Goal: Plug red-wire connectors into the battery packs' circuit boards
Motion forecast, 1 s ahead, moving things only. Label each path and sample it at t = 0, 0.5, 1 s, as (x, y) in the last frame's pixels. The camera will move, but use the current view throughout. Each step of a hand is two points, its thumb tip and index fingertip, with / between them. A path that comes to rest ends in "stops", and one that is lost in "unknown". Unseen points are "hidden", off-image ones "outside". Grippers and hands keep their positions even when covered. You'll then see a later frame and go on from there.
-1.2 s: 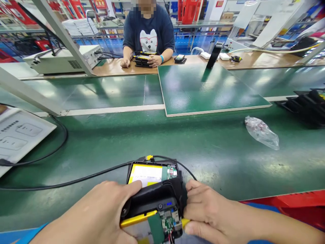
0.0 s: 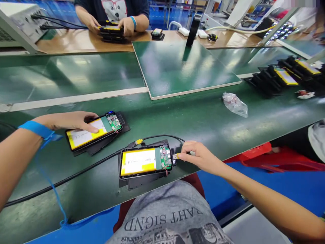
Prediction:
left hand: (100, 122)/(99, 120) (150, 183)/(144, 143) (152, 174)/(143, 147)

